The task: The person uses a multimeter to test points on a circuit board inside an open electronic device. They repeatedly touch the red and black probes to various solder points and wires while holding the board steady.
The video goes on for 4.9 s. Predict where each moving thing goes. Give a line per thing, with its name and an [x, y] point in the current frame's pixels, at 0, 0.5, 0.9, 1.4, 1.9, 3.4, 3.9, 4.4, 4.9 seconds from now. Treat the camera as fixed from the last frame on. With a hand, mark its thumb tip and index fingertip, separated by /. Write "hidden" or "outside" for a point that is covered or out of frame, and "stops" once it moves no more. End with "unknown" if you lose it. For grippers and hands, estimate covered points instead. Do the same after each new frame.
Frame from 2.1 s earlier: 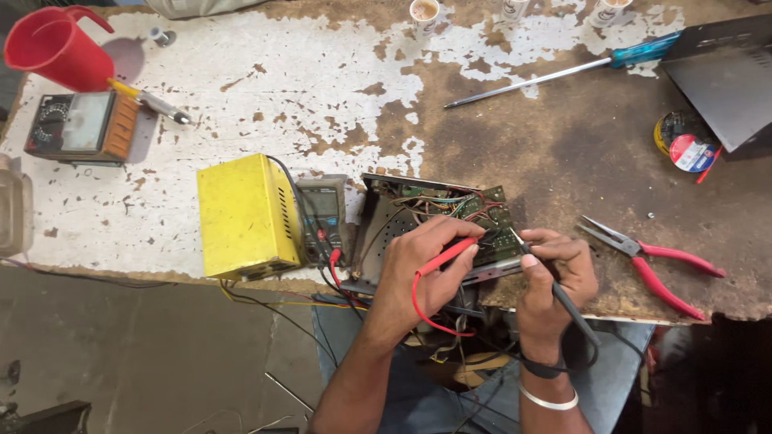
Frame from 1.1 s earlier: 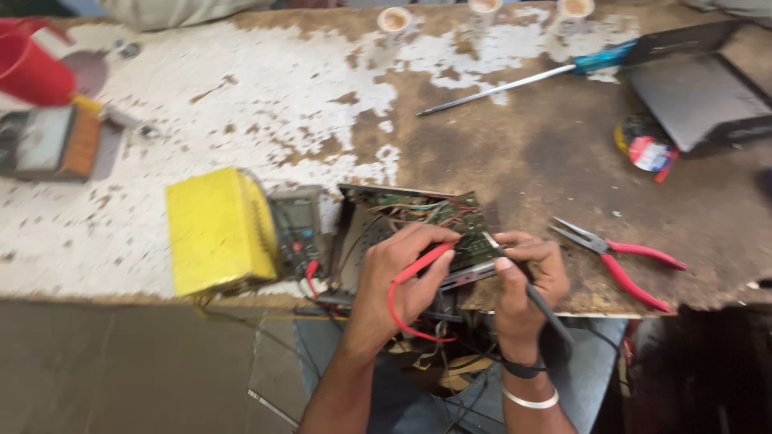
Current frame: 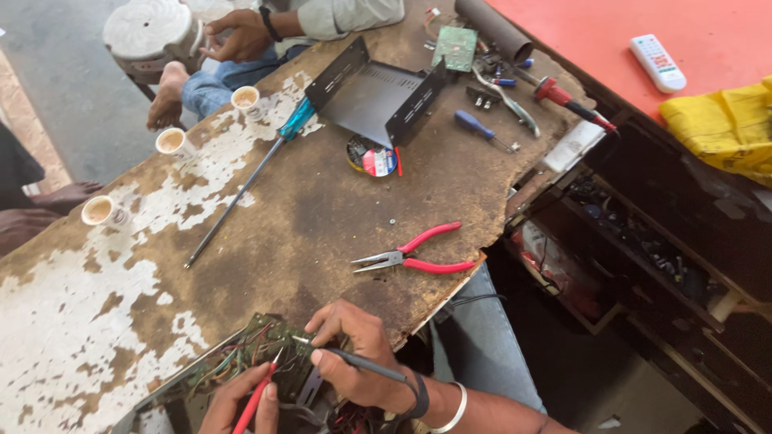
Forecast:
red multimeter probe: [256, 397] [249, 411] [235, 417] [234, 416] [233, 418] [235, 421] stops
black multimeter probe: [359, 362] [365, 356] [360, 352] [360, 352] [359, 352] [362, 352] stops
left hand: [270, 387]/[260, 373] [272, 380]/[263, 362] [256, 384]/[250, 366] stops
right hand: [317, 355]/[324, 340] [321, 345]/[326, 335] [317, 343]/[323, 335] [318, 341]/[324, 332] [316, 343]/[322, 334] [323, 343]/[329, 334] [333, 349]/[334, 345] stops

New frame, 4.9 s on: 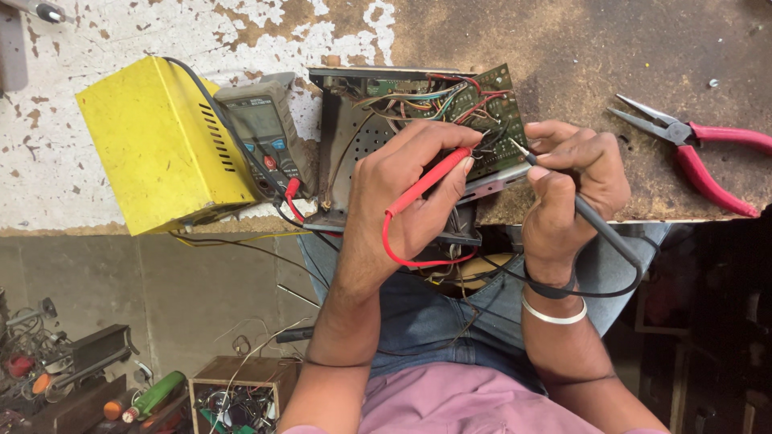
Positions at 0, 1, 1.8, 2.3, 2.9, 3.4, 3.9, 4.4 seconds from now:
left hand: [468, 161]/[470, 136] [461, 167]/[466, 137] [461, 169]/[461, 140] [459, 167]/[462, 138] [466, 159]/[468, 135] [467, 158]/[469, 134] [470, 152]/[477, 126] [481, 153]/[484, 126]
right hand: [545, 172]/[550, 171] [546, 173]/[549, 171] [540, 175]/[550, 170] [543, 173]/[552, 167] [547, 172]/[559, 166] [548, 170]/[559, 162] [547, 161]/[556, 163] [554, 158]/[560, 161]

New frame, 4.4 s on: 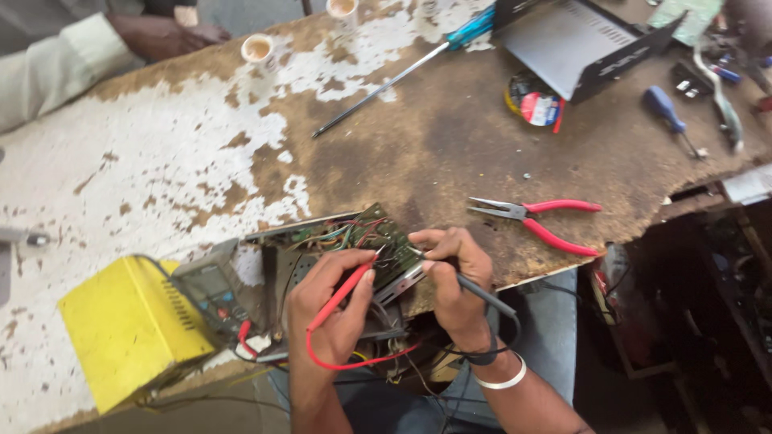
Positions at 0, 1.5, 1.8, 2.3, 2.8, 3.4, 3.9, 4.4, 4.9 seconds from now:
black multimeter probe: [468, 283] [457, 279] [453, 275] [456, 272] [461, 277] [466, 289] [461, 291] [459, 306] [444, 305]
left hand: [367, 272]/[365, 254] [373, 283]/[368, 263] [374, 282]/[371, 263] [373, 283]/[369, 263] [369, 283]/[366, 264] [366, 281]/[363, 262] [358, 283]/[356, 265] [359, 287]/[356, 270] [360, 287]/[355, 272]
right hand: [431, 260]/[434, 262] [429, 252]/[434, 244] [424, 249]/[430, 241] [423, 244]/[431, 238] [427, 246]/[435, 242] [434, 259]/[442, 251] [427, 267]/[432, 260] [427, 293]/[428, 279] [409, 286]/[411, 278]

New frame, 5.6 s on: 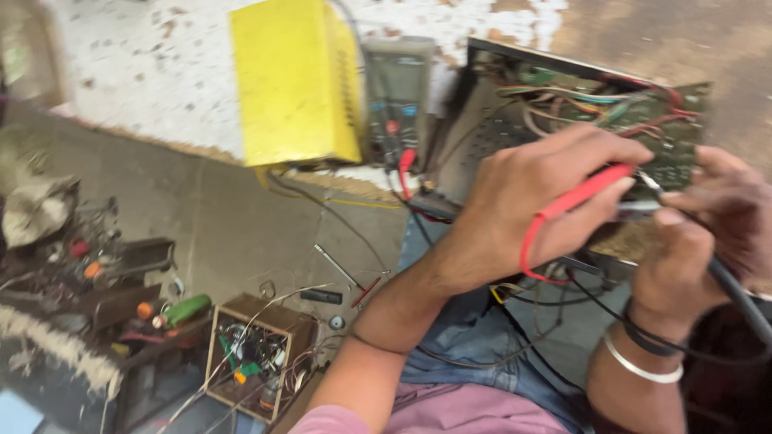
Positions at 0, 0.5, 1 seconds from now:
black multimeter probe: [712, 263] [719, 262] [730, 229]
right hand: [671, 210]/[673, 201] [680, 202]/[693, 199] [706, 174]/[744, 140]

